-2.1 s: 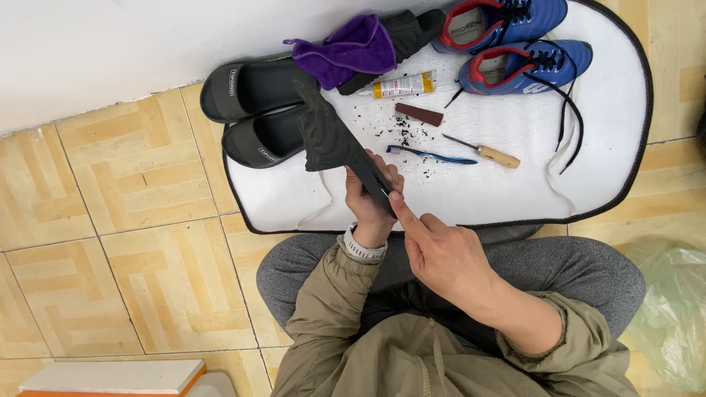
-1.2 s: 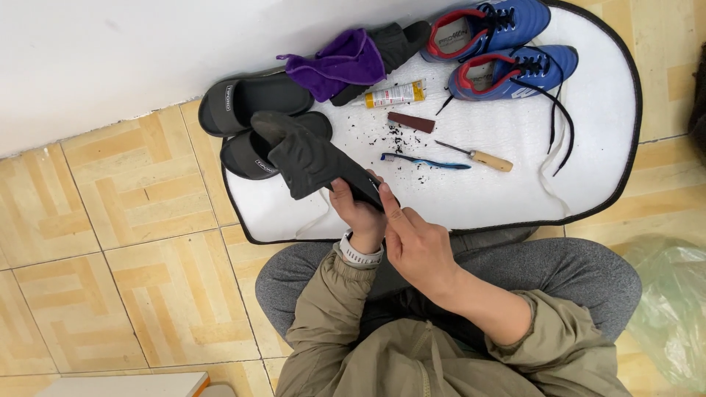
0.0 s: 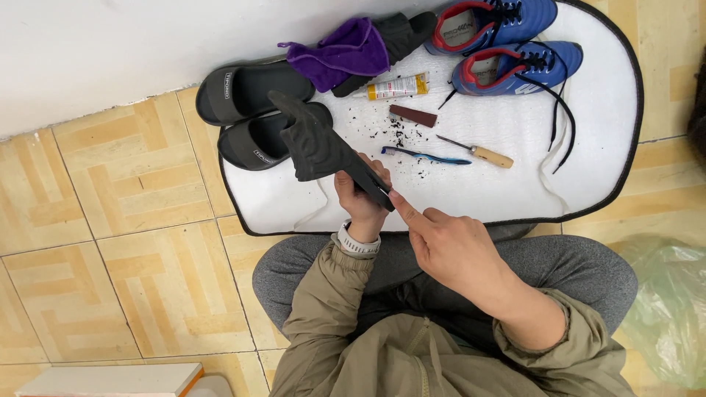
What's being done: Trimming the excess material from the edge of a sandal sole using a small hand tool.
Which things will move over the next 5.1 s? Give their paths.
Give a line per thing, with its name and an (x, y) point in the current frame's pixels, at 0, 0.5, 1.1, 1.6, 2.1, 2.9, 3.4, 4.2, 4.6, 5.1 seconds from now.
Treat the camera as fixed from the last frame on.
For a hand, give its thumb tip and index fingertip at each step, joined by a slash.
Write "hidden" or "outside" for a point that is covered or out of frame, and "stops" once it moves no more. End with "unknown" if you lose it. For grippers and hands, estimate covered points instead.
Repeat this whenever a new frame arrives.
black slide sandal with wavy textured strap: (329, 151) (336, 149) (339, 143) (353, 145) (341, 142) (344, 142) (346, 139) (340, 139) (329, 137) (342, 137)
thin awl with brown wooden handle: (385, 192) (385, 191) (386, 189) (383, 181) (387, 186) (391, 185) (393, 190) (396, 198) (392, 201) (399, 195)
left hand: (335, 167)/(359, 169) (339, 165)/(365, 163) (338, 160)/(365, 161) (349, 157)/(377, 162) (338, 157)/(366, 164) (343, 157)/(372, 170) (347, 156)/(375, 168) (345, 154)/(366, 157) (331, 152)/(355, 149) (346, 158)/(366, 161)
right hand: (416, 221)/(389, 194) (405, 214)/(380, 187) (414, 222)/(390, 191) (405, 211)/(386, 184) (412, 219)/(389, 190) (413, 218)/(391, 187) (408, 214)/(386, 183) (409, 214)/(399, 210) (405, 214)/(396, 210) (411, 208)/(406, 200)

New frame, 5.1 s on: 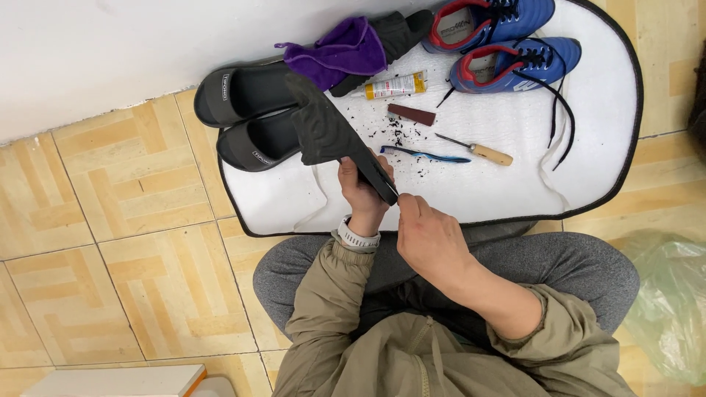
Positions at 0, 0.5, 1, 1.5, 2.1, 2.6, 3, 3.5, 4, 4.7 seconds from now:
black slide sandal with wavy textured strap: (338, 137) (338, 138) (339, 137) (347, 139) (363, 135) (383, 137) (343, 120) (353, 120) (333, 119) (343, 119)
thin awl with brown wooden handle: (395, 193) (390, 195) (397, 194) (394, 195) (453, 264) (463, 258) (447, 259) (440, 267) (448, 277) (447, 271)
left hand: (342, 158)/(362, 160) (341, 153)/(363, 154) (341, 155)/(363, 161) (349, 155)/(373, 156) (356, 146)/(379, 149) (338, 139)/(364, 144) (341, 141)/(367, 145) (350, 143)/(372, 145) (333, 141)/(353, 151) (337, 147)/(350, 151)
right hand: (407, 206)/(402, 199) (397, 201)/(398, 204) (405, 203)/(407, 209) (402, 205)/(402, 211) (414, 203)/(399, 211) (419, 208)/(401, 213) (407, 193)/(397, 185) (398, 189)/(396, 189) (401, 197)/(398, 202) (398, 191)/(393, 204)

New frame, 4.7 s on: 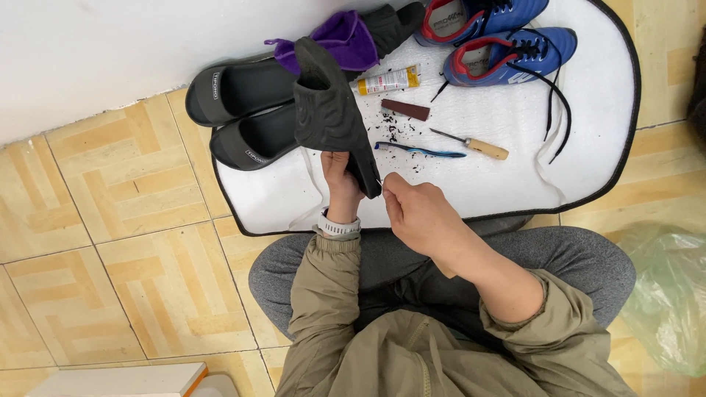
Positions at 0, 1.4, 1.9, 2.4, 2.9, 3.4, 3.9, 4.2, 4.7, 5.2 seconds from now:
black slide sandal with wavy textured strap: (336, 116) (344, 116) (358, 110) (316, 113) (335, 125) (336, 136) (345, 136) (369, 133) (411, 140) (344, 117)
thin awl with brown wooden handle: (442, 267) (387, 164) hidden hidden hidden (440, 258) (438, 261) (447, 244) (412, 189) (390, 194)
left hand: (331, 144)/(344, 147) (345, 134)/(361, 143) (349, 125)/(363, 142) (307, 121)/(327, 142) (331, 138)/(353, 146) (337, 155)/(362, 156) (347, 158)/(366, 163) (365, 152)/(387, 161) (396, 143)/(396, 169) (341, 140)/(366, 149)
right hand: (391, 187)/(387, 200) (393, 172)/(393, 170) (404, 162)/(396, 152) (434, 135)/(423, 125) (422, 135)/(417, 135) (386, 199)/(382, 175) (393, 190)/(391, 174) (401, 193)/(399, 197) (423, 192)/(423, 203) (400, 201)/(398, 211)

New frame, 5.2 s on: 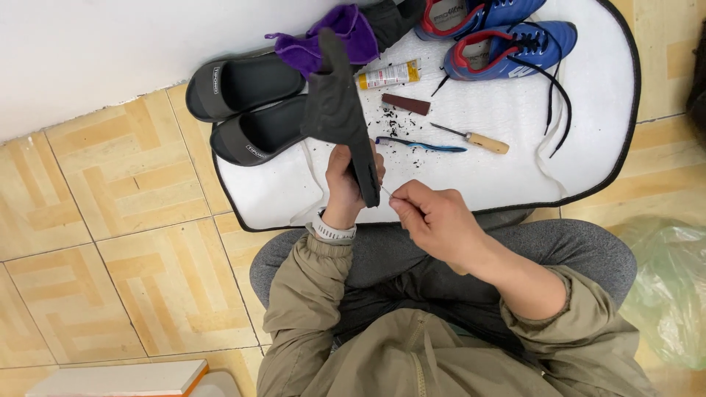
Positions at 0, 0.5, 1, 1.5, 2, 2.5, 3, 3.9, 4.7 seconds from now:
black slide sandal with wavy textured strap: (342, 116) (330, 129) (321, 142) (325, 141) (327, 139) (333, 138) (342, 137) (329, 122) (314, 122)
thin awl with brown wooden handle: (387, 193) (381, 192) (385, 183) (381, 190) (384, 192) (379, 191) (385, 190) (515, 122) (500, 119)
gouge tool with pale wooden handle: (473, 138) (473, 138) (473, 138) (473, 138) (473, 138) (473, 138) (473, 138) (473, 138) (398, 161)
left hand: (339, 139)/(364, 148) (332, 153)/(359, 149) (331, 161)/(352, 155) (333, 159)/(354, 154) (335, 159)/(359, 157) (339, 157)/(363, 154) (346, 154)/(369, 155) (329, 137)/(355, 142) (317, 143)/(345, 143)
right hand: (397, 201)/(396, 210) (389, 199)/(389, 202) (391, 192)/(392, 195) (390, 194)/(393, 202) (395, 198)/(400, 210) (385, 195)/(391, 204) (386, 189)/(394, 200) (466, 103)/(471, 104) (414, 166)/(391, 138)

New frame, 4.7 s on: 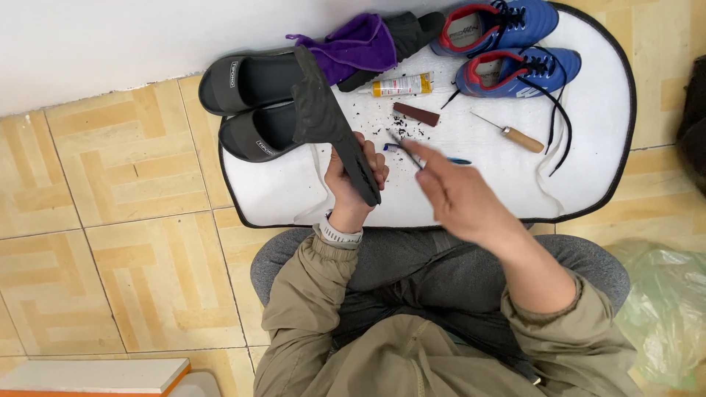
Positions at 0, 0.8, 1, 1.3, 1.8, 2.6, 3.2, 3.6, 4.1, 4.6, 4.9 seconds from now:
black slide sandal with wavy textured strap: (330, 121) (324, 128) (333, 129) (345, 134) (339, 130) (332, 133) (343, 136) (345, 135) (321, 163) (318, 114) (357, 118)
gouge tool with pale wooden handle: (417, 163) (377, 189) (380, 188) (390, 179) (383, 189) (381, 191) (433, 256) (431, 271) (430, 229) (397, 192) (406, 172)
left hand: (331, 142)/(358, 144) (329, 154)/(352, 156) (336, 154)/(358, 158) (349, 156)/(368, 162) (339, 150)/(366, 157) (331, 152)/(359, 152) (349, 155)/(375, 160) (349, 158)/(372, 162) (325, 148)/(342, 146) (314, 133)/(345, 140) (350, 130)/(368, 154)
right hand: (430, 170)/(408, 142) (401, 218)/(377, 184) (402, 215)/(379, 181) (400, 205)/(390, 171) (400, 214)/(385, 180) (398, 219)/(384, 186) (407, 210)/(391, 184) (405, 215)/(391, 187) (410, 201)/(389, 181) (399, 198)/(402, 187) (419, 175)/(420, 190)

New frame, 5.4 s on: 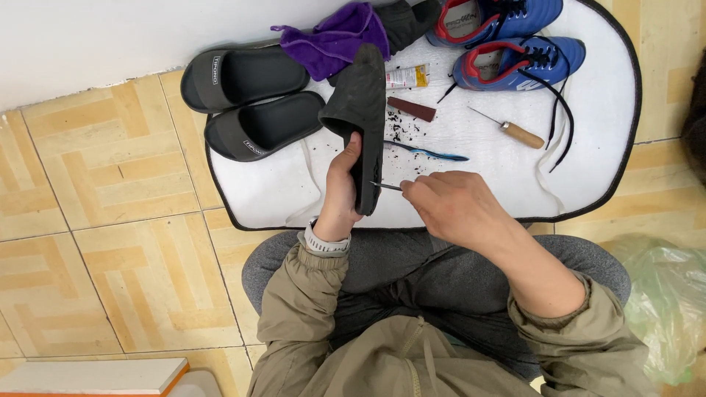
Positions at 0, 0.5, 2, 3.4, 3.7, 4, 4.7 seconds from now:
black slide sandal with wavy textured strap: (361, 125) (354, 120) (333, 118) (323, 131) (316, 135) (322, 123) (330, 128)
gouge tool with pale wooden handle: (398, 189) (422, 161) (402, 185) (424, 230) (427, 233) (411, 177) (391, 197)
left hand: (352, 130)/(361, 154) (346, 132)/(360, 153) (332, 140)/(350, 150) (330, 150)/(354, 154) (329, 146)/(350, 150) (321, 138)/(339, 146) (324, 146)/(358, 155)
right hand: (409, 184)/(420, 201) (429, 164)/(433, 168) (422, 190)/(410, 186) (400, 195)/(398, 209) (401, 196)/(397, 206) (415, 180)/(407, 193) (398, 198)/(395, 209)

